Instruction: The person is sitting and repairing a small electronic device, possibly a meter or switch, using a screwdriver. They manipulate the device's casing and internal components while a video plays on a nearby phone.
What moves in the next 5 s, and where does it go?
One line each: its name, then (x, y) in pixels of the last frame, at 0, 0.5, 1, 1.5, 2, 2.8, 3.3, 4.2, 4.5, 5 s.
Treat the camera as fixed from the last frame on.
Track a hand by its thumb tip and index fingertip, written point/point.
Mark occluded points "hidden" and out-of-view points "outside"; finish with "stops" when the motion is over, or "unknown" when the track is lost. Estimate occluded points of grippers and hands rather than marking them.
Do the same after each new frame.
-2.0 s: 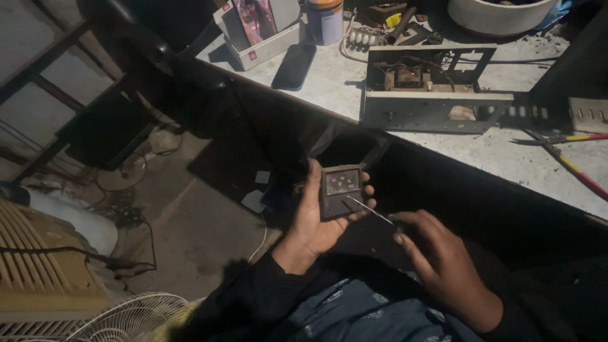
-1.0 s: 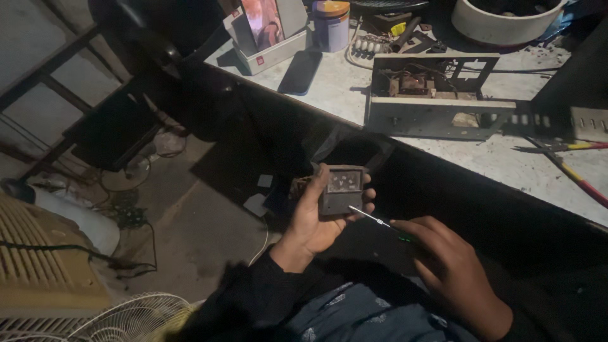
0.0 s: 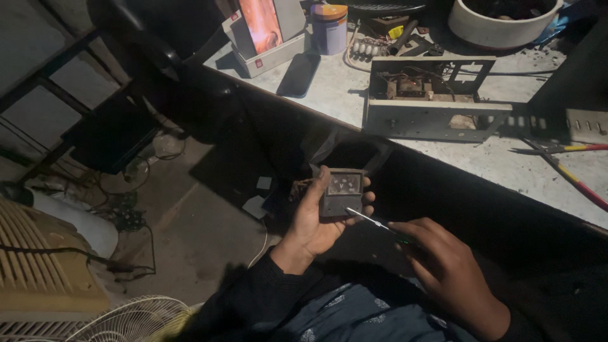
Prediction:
small dark panel meter with wires: (342, 195) (342, 195) (342, 193) (342, 191) (342, 191) (343, 191) (340, 191) (325, 190) (292, 196) (287, 203)
green-handled screwdriver: (392, 231) (392, 231) (393, 230) (393, 230) (393, 230) (393, 230) (396, 228) (379, 295) (376, 299) (388, 270)
left hand: (321, 171)/(357, 178) (319, 169)/(359, 177) (320, 170)/(356, 175) (321, 167)/(358, 175) (321, 167)/(358, 173) (321, 167)/(357, 174) (318, 168)/(354, 172) (307, 170)/(338, 172) (276, 175)/(300, 178) (269, 183)/(298, 186)
right hand: (409, 262)/(392, 226) (406, 259)/(392, 225) (406, 259)/(393, 225) (407, 260)/(393, 225) (406, 259)/(393, 225) (407, 258)/(393, 225) (410, 256)/(399, 224) (391, 308)/(382, 292) (375, 320)/(362, 313) unknown

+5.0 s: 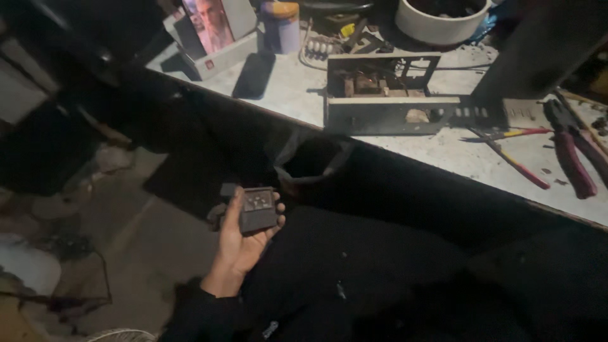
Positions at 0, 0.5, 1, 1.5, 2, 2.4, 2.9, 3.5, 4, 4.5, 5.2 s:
small dark panel meter with wires: (257, 210) (259, 210) (261, 203) (269, 207) (343, 258) (350, 259) (351, 259) (351, 260) (342, 256) (335, 248) (319, 233)
green-handled screwdriver: (365, 266) (371, 241) (376, 221) (372, 225) (390, 219) (389, 224) (388, 228) (388, 231) (376, 212) (400, 195) (390, 191)
left hand: (236, 191)/(267, 191) (240, 192)/(268, 191) (234, 182)/(270, 182) (244, 187)/(281, 187) (340, 243)/(359, 239) (351, 258)/(366, 251) (349, 259)/(364, 252) (351, 260)/(367, 253) (334, 246)/(360, 245) (326, 225)/(353, 230) (305, 206)/(332, 213)

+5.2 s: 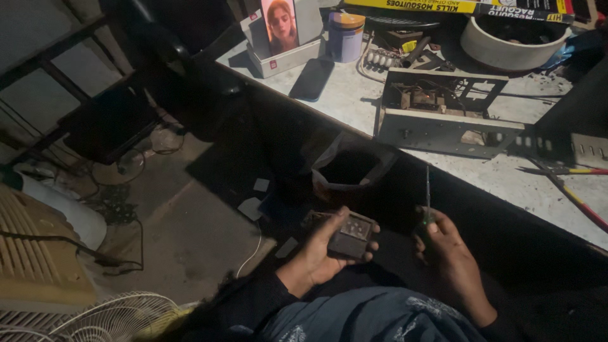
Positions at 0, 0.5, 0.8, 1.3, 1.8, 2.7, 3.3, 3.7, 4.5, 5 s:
small dark panel meter with wires: (351, 237) (349, 235) (348, 233) (346, 231) (345, 231) (343, 215) (340, 216) (331, 223) (322, 229) (321, 229)
green-handled screwdriver: (428, 209) (425, 212) (420, 212) (400, 221) (397, 223) (391, 252) (391, 248) (382, 253) (373, 256) (372, 256)
left hand: (341, 208)/(366, 220) (339, 208)/(366, 221) (338, 205)/(366, 220) (336, 205)/(365, 219) (335, 203)/(362, 218) (330, 195)/(355, 199) (330, 193)/(354, 197) (318, 203)/(341, 203) (313, 210)/(332, 208) (322, 214)/(329, 207)
right hand: (431, 224)/(421, 212) (421, 232)/(420, 214) (417, 235)/(419, 214) (407, 242)/(401, 225) (407, 244)/(400, 228) (404, 259)/(401, 251) (401, 256)/(397, 247) (392, 264)/(382, 252) (386, 268)/(375, 253) (383, 267)/(374, 252)

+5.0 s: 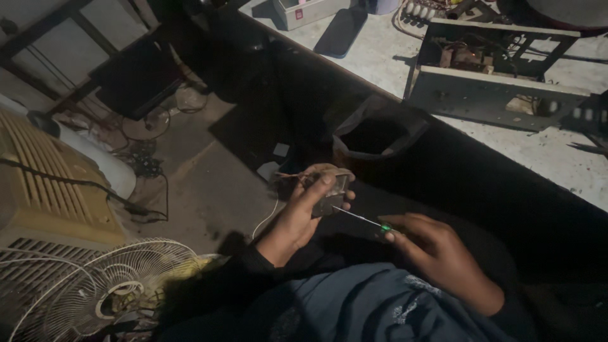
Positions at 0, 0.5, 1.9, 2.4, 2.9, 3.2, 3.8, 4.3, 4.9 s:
small dark panel meter with wires: (328, 193) (329, 186) stops
left hand: (330, 177)/(339, 171) (345, 187)/(338, 172) stops
right hand: (390, 238)/(383, 223) (396, 245)/(392, 221) (395, 241)/(390, 210) (400, 242)/(394, 210) (393, 242)/(395, 216) (394, 242)/(393, 206) (394, 248)/(393, 217) stops

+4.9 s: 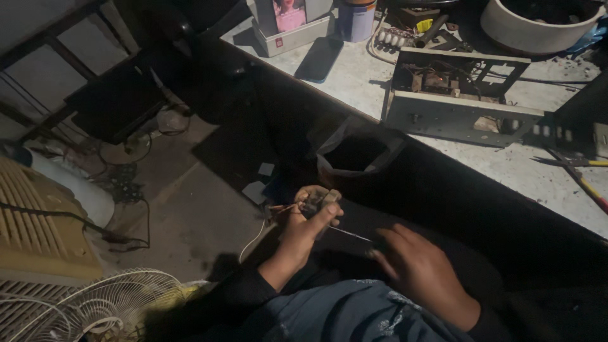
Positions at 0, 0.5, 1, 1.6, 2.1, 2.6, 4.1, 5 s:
small dark panel meter with wires: (320, 204) (321, 205) (329, 216) (359, 237) (361, 237) (364, 243) (331, 211) (330, 210)
green-handled screwdriver: (371, 241) (370, 240) (377, 238) (373, 252) (370, 255) (370, 257) (367, 223) (373, 228)
left hand: (335, 206)/(328, 192) (337, 208)/(331, 196) (315, 193)/(339, 201) (347, 219)/(366, 222) (351, 219)/(367, 226) (357, 221)/(372, 232) (318, 193)/(338, 197) (316, 193)/(335, 194)
right hand: (385, 263)/(378, 231) (390, 261)/(381, 230) (386, 257)/(384, 230) (379, 266)/(375, 242) (371, 268)/(369, 247) (370, 273)/(361, 244) (381, 249)/(369, 217) (382, 247)/(372, 224)

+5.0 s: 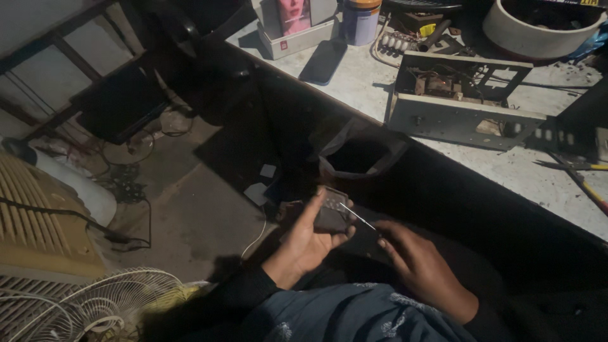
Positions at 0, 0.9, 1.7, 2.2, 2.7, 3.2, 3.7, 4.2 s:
small dark panel meter with wires: (333, 211) (361, 237) (367, 229) (356, 232) (368, 242) (343, 214) (336, 210) (354, 238)
green-handled screwdriver: (375, 229) (375, 250) (380, 240) (383, 236) (385, 229) (393, 226) (376, 224) (368, 249)
left hand: (319, 194)/(337, 196) (352, 220)/(371, 229) (365, 230)/(368, 218) (363, 229)/(363, 223) (385, 264)/(376, 218) (360, 227)/(348, 201) (323, 194)/(343, 196) (353, 217)/(366, 225)
right hand: (384, 248)/(374, 225) (381, 265)/(378, 244) (370, 249)/(381, 224) (377, 247)/(381, 232) (388, 234)/(371, 235) (382, 233)/(371, 232) (374, 249)/(372, 230) (367, 265)/(366, 223)

